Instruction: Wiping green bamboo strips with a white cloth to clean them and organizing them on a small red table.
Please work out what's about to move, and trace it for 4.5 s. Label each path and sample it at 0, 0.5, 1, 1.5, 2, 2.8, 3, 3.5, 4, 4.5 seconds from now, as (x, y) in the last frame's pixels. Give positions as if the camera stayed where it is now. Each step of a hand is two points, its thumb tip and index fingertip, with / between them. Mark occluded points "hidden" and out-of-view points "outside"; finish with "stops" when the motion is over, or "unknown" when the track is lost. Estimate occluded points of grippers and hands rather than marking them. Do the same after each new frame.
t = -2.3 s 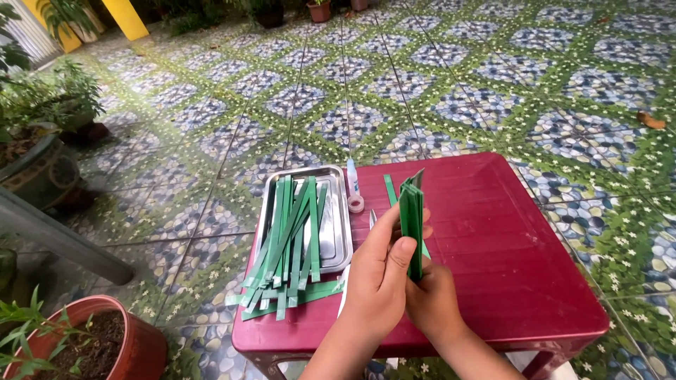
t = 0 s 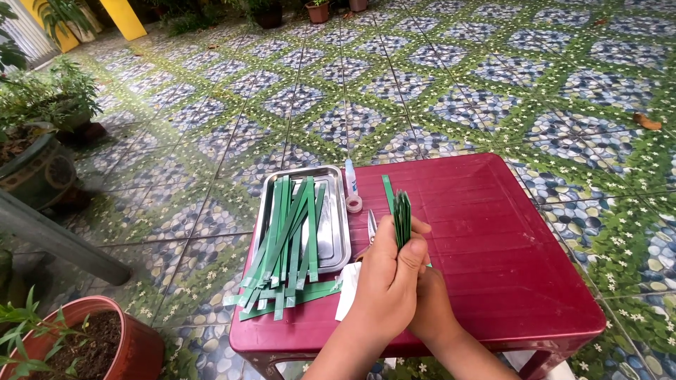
bundle of green bamboo strips: (405, 237) (410, 234) (415, 238) (384, 242) (364, 247) (332, 262) (325, 255) (331, 260) (344, 261) (341, 270)
left hand: (418, 237)/(426, 235) (422, 233)/(433, 224) (419, 232)/(437, 229) (391, 223)/(410, 206) (343, 209)/(362, 222) (255, 198)/(282, 211) (240, 201)/(268, 212) (245, 212)/(280, 241) (284, 211)/(311, 244) (262, 215)/(297, 244)

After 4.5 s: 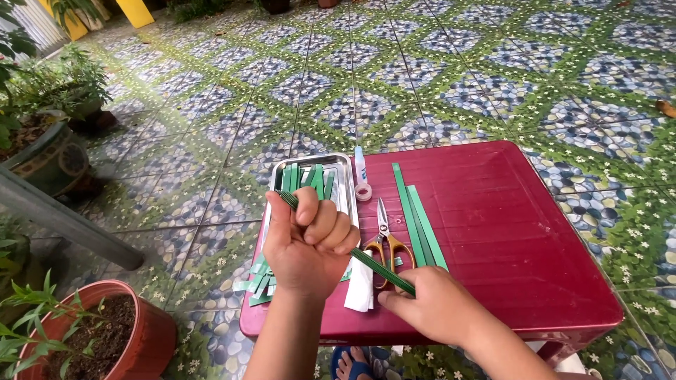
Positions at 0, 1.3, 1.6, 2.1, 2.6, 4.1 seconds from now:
bundle of green bamboo strips: (351, 251) (373, 216) (350, 231) (345, 239) (344, 250) (322, 252)
left hand: (271, 194)/(307, 223) (370, 205)/(392, 237) (309, 197)/(338, 240) (292, 197)/(329, 237) (256, 188)/(299, 238) (238, 186)/(258, 235)
right hand: (379, 294)/(409, 310) (396, 286)/(410, 297) (375, 292)/(405, 309) (373, 293)/(398, 311) (377, 291)/(407, 311) (372, 305)/(376, 318)

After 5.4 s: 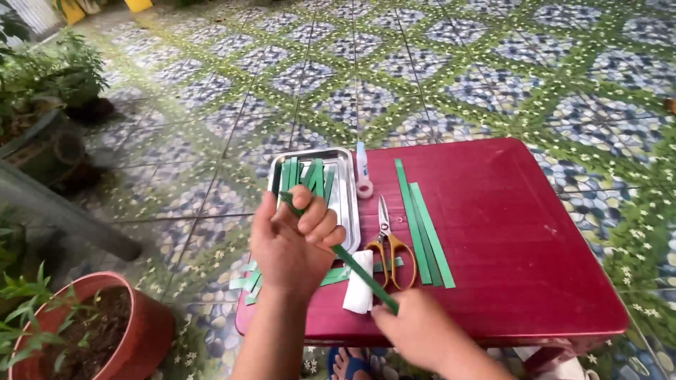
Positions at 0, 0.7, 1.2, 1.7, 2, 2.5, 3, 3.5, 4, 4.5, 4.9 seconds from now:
bundle of green bamboo strips: (341, 253) (336, 255) (517, 200) (513, 213) (510, 216) stops
single green bamboo strip: hidden hidden hidden hidden hidden hidden (317, 210) (333, 162) (340, 164) (358, 156) (361, 162)
left hand: (270, 189)/(297, 212) (266, 193)/(296, 204) (339, 215)/(347, 216) (307, 214)/(308, 217) (311, 226)/(302, 223) (313, 240)/(307, 220) (313, 239)/(306, 223) (320, 230)/(327, 213) (331, 234)/(344, 231) (342, 234)/(354, 232) (350, 234)/(357, 234)
right hand: (372, 308)/(393, 329) (368, 297)/(375, 310) (517, 224)/(525, 236) (506, 225)/(535, 218) (499, 228)/(536, 217) (479, 224)/(508, 205) (420, 254)/(419, 238) (430, 243)/(427, 233) (438, 238)/(434, 227) (444, 226)/(438, 214) (455, 223)/(449, 211)

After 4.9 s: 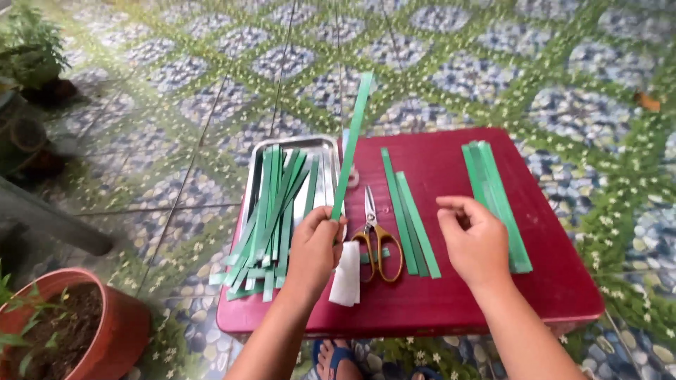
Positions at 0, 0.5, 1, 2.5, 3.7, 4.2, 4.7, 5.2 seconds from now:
single green bamboo strip: (352, 147) (387, 159) (375, 174) (367, 177) (355, 153) (359, 155) (369, 158) (352, 156)
white cloth: (345, 274) (345, 274) (345, 274) (346, 252) (390, 249) (390, 248) (390, 247) (382, 244)
left hand: (340, 223)/(348, 223) (356, 232)/(365, 226) (360, 234)/(357, 234) (350, 237)/(343, 223) (364, 226)/(365, 219) (367, 226)/(369, 217) (372, 224)/(375, 228) (366, 221)/(367, 206)
right hand: (447, 210)/(441, 198) (435, 219)/(427, 205) (427, 228)/(419, 215) (405, 247)/(396, 238) (391, 243)/(385, 238) (391, 244)/(387, 236) (392, 244)/(388, 234) (392, 253)/(389, 231)

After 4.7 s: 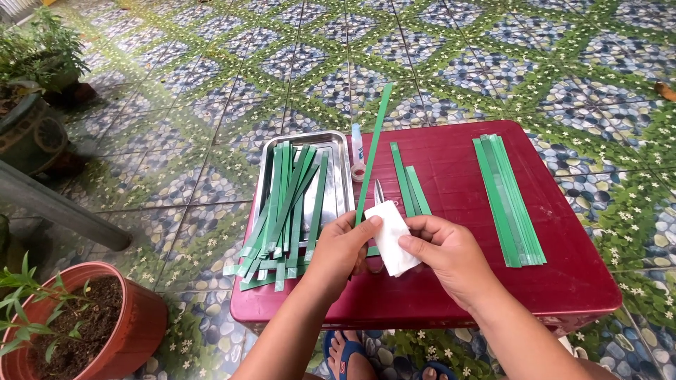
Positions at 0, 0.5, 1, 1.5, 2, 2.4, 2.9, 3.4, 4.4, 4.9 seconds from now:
single green bamboo strip: (373, 153) (356, 151) (403, 174) (393, 171) (403, 177) (426, 182) (427, 207) (430, 205) (429, 208) (418, 207)
white cloth: (394, 239) (386, 236) (398, 236) (397, 225) (408, 230) (424, 220) (489, 186) (411, 222) (506, 184) (479, 193)
left hand: (377, 218)/(380, 222) (370, 214)/(372, 201) (409, 243)/(401, 237) (392, 228)/(393, 238) (395, 226)/(393, 248) (373, 221)/(384, 237) (365, 243)/(376, 244) (375, 240)/(384, 242) (369, 245)/(382, 247) (382, 249)/(384, 251)
right hand: (397, 237)/(393, 228) (396, 246)/(393, 225) (405, 232)/(409, 214) (389, 240)/(392, 222) (401, 233)/(400, 230) (422, 220)/(418, 214) (480, 191)/(486, 182) (413, 230)/(415, 219) (492, 191)/(505, 184) (465, 198)/(476, 190)

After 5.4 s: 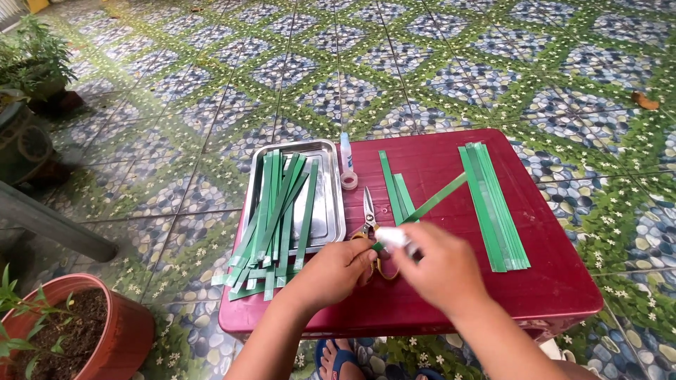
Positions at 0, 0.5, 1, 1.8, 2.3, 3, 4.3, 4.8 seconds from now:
single green bamboo strip: (420, 213) (417, 213) (419, 222) (418, 205) (424, 226) (428, 217) (427, 227) (424, 223)
white cloth: (393, 239) (408, 228) (478, 198) (419, 239) (462, 219) (427, 237) (424, 241) (468, 221)
left hand: (374, 252)/(370, 273) (370, 253)/(370, 271) (370, 256)/(375, 275) (372, 245)/(381, 266) (375, 257)/(382, 280) (378, 255)/(372, 278) (381, 251)/(378, 244) (378, 248)/(378, 247)
right hand: (399, 247)/(398, 232) (409, 241)/(413, 225) (455, 207)/(469, 198) (405, 246)/(401, 246) (428, 213)/(437, 221) (395, 238)/(409, 246) (396, 237)/(411, 248) (432, 211)/(452, 230)

